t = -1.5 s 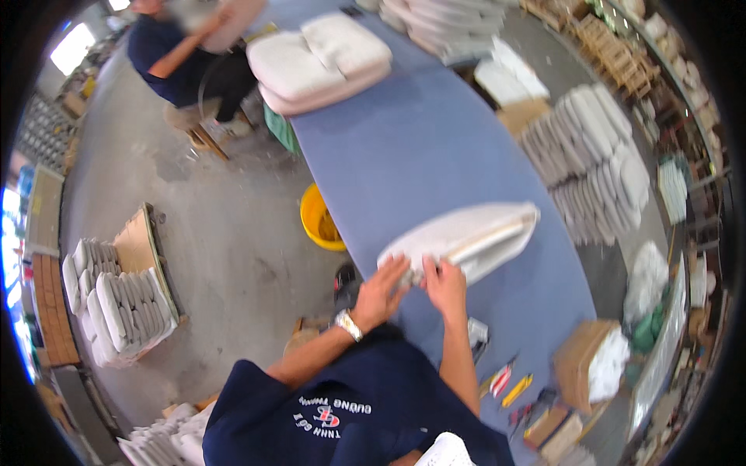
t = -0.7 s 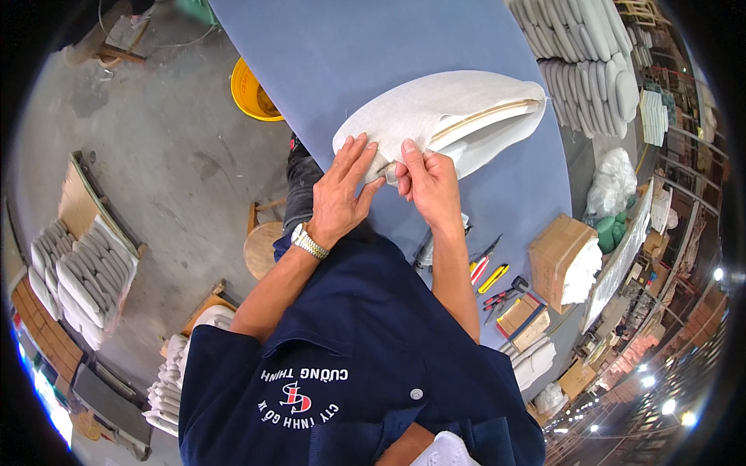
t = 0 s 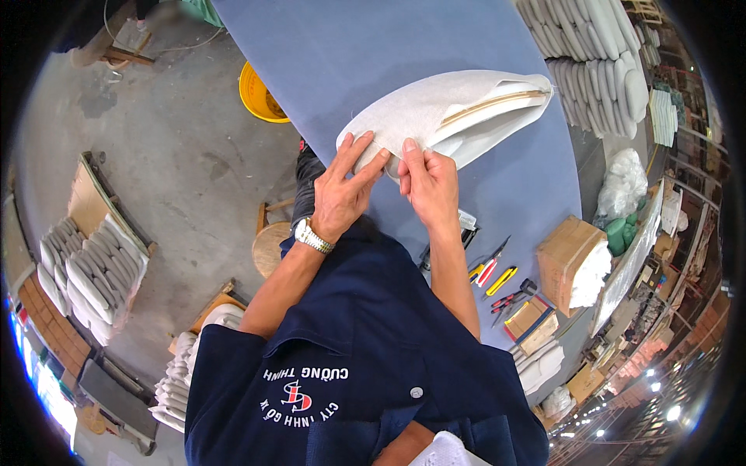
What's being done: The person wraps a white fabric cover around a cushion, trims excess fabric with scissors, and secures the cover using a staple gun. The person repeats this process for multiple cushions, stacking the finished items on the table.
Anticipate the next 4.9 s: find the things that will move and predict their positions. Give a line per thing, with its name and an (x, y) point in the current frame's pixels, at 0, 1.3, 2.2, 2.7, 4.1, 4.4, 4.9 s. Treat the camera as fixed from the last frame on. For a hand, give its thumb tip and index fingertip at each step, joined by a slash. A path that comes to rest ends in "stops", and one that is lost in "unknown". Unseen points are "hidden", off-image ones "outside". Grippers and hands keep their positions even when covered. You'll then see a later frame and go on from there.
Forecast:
white fabric-covered cushion: (445, 119) (453, 107) (444, 83) (449, 108) (454, 114) (449, 119) (445, 120)
silver pneumatic staple gun: (465, 228) (465, 228) (465, 228) (448, 232) (435, 199) (420, 197) (411, 199)
left hand: (376, 172)/(388, 151) (367, 161)/(373, 133) (355, 139)/(343, 112) (371, 152)/(357, 122) (382, 159)/(368, 124) (374, 166)/(372, 127) (369, 174)/(370, 131)
right hand: (406, 140)/(399, 176) (392, 142)/(386, 169) (366, 134)/(355, 146) (446, 224)/(457, 218) (415, 212)/(431, 171) (403, 209)/(415, 168) (395, 210)/(405, 171)

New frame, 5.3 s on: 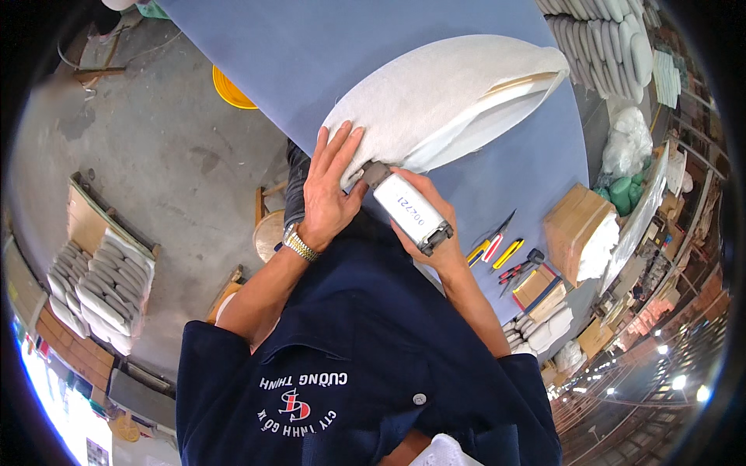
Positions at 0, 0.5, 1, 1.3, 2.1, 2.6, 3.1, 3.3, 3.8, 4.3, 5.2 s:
white fabric-covered cushion: (443, 103) (441, 88) (444, 87) (445, 76) (437, 90) (446, 82) (352, 135) (350, 141) (370, 148) (384, 148) (424, 138)
silver pneumatic staple gun: (407, 207) (421, 219) (480, 220) (447, 202) (489, 201) stops
left hand: (360, 183)/(361, 130) (353, 153)/(340, 107) (358, 153)/(342, 110) (355, 145)/(335, 99) (372, 164)/(369, 106) (343, 133)/(358, 75) (202, 117)/(236, 95) (344, 89)/(350, 93) (433, 152)/(443, 143) (421, 177)/(447, 159) (430, 140)/(480, 156)
right hand: (391, 214)/(395, 168) (395, 219)/(412, 177) (461, 213)/(483, 200) (428, 199)/(461, 182) (508, 72)/(542, 69) (544, 85)/(549, 74) (444, 172)/(460, 174) (439, 182)/(453, 182) (435, 185)/(439, 179) (438, 177)/(427, 186) (466, 159)/(451, 172)

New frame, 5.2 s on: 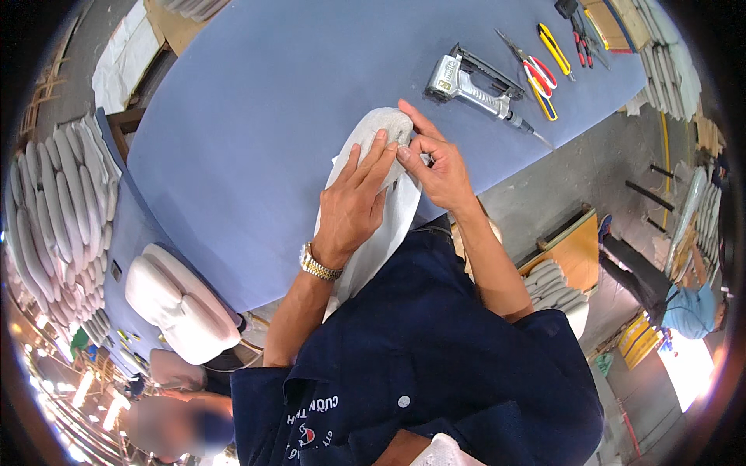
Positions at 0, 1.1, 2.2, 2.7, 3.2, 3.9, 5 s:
white fabric-covered cushion: (367, 204) (378, 187) (368, 187) (364, 185) (360, 220) (372, 209) (364, 182)
silver pneumatic staple gun: (472, 84) (467, 86) (472, 172) (454, 168) (487, 142) (453, 153) (440, 178)
left hand: (375, 185)/(394, 140) (391, 158)/(372, 116) (402, 149)/(373, 115) (395, 158)/(375, 112) (420, 143)/(397, 110) (366, 136)/(365, 117) (386, 180)/(357, 135)
right hand: (397, 150)/(413, 163) (449, 109)/(458, 83) (453, 191)/(459, 150) (443, 189)/(438, 147) (476, 174)/(473, 126) (438, 171)/(434, 140) (436, 203)/(423, 149)

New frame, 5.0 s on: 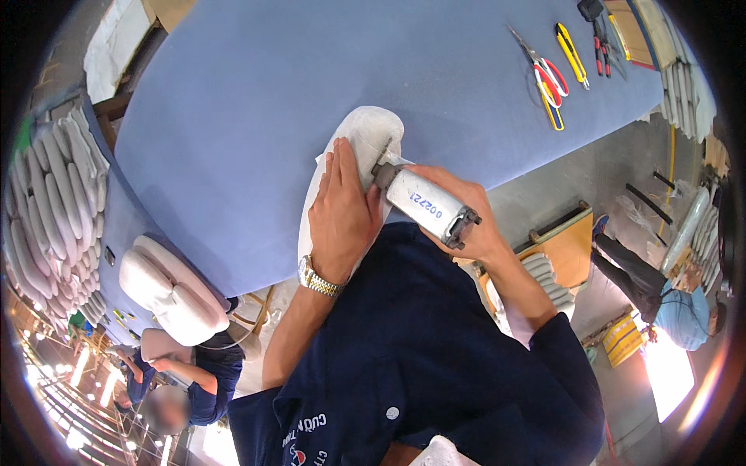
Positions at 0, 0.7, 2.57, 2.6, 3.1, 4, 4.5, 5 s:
white fabric-covered cushion: (347, 192) (344, 195) (344, 205) (346, 204) (345, 203) (342, 200) (346, 197) (363, 187)
silver pneumatic staple gun: (425, 204) (430, 208) (426, 226) (427, 225) (428, 223) (419, 215) (398, 198) (435, 165)
left hand: (371, 190)/(341, 143) (374, 187)/(347, 138) (375, 212)/(340, 167) (377, 212)/(342, 168) (374, 207)/(343, 160) (388, 206)/(353, 154) (367, 196)/(341, 159) (361, 138)/(360, 118)
right hand: (419, 225)/(410, 167) (423, 223)/(413, 175) (419, 234)/(407, 188) (420, 233)/(407, 188) (419, 242)/(408, 191) (414, 236)/(406, 193) (390, 217)/(388, 177) (425, 191)/(427, 154)

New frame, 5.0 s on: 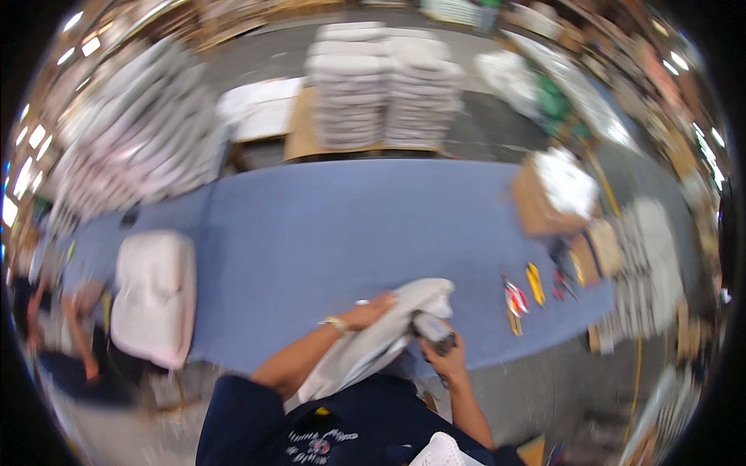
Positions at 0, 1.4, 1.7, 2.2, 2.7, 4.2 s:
white fabric-covered cushion: (373, 338) (390, 323) (388, 323) (388, 323) (387, 333) (387, 326)
silver pneumatic staple gun: (432, 330) (427, 347) (426, 353) (424, 357) (418, 349) (416, 357)
left hand: (394, 302)/(393, 297) (393, 338)/(390, 301) (392, 343)/(392, 305) (390, 342)/(392, 304) (394, 342)/(407, 301) (381, 346)/(379, 308)
right hand: (420, 344)/(429, 323) (420, 354)/(424, 326) (418, 360)/(421, 331) (412, 368)/(419, 336) (409, 361)/(414, 334) (408, 364)/(413, 335)

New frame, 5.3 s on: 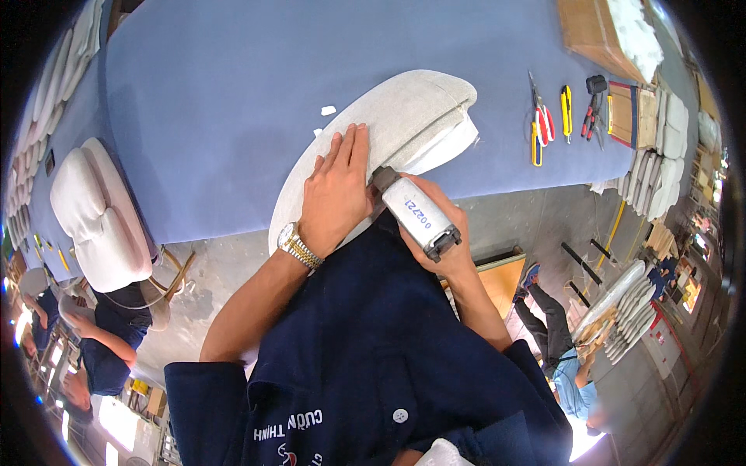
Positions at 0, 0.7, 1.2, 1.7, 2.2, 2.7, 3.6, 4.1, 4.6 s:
white fabric-covered cushion: (371, 151) (367, 157) (388, 140) (388, 140) (396, 146) (398, 142) (398, 136) (398, 138) (384, 148)
silver pneumatic staple gun: (416, 212) (410, 222) (430, 174) (444, 174) (440, 194) (431, 209) (431, 211) (428, 222) (430, 205)
left hand: (365, 185)/(360, 127) (362, 187)/(360, 129) (380, 158)/(396, 105) (373, 130)/(373, 104) (386, 175)/(377, 116) (375, 182)/(367, 121) (383, 183)/(378, 122) (375, 189)/(376, 125) (383, 175)/(385, 110)
right hand: (399, 224)/(405, 174) (395, 232)/(396, 187) (411, 194)/(424, 154) (422, 192)/(435, 153) (424, 205)/(437, 160) (418, 221)/(426, 168) (419, 220)/(423, 175) (411, 235)/(419, 182) (412, 215)/(415, 173)

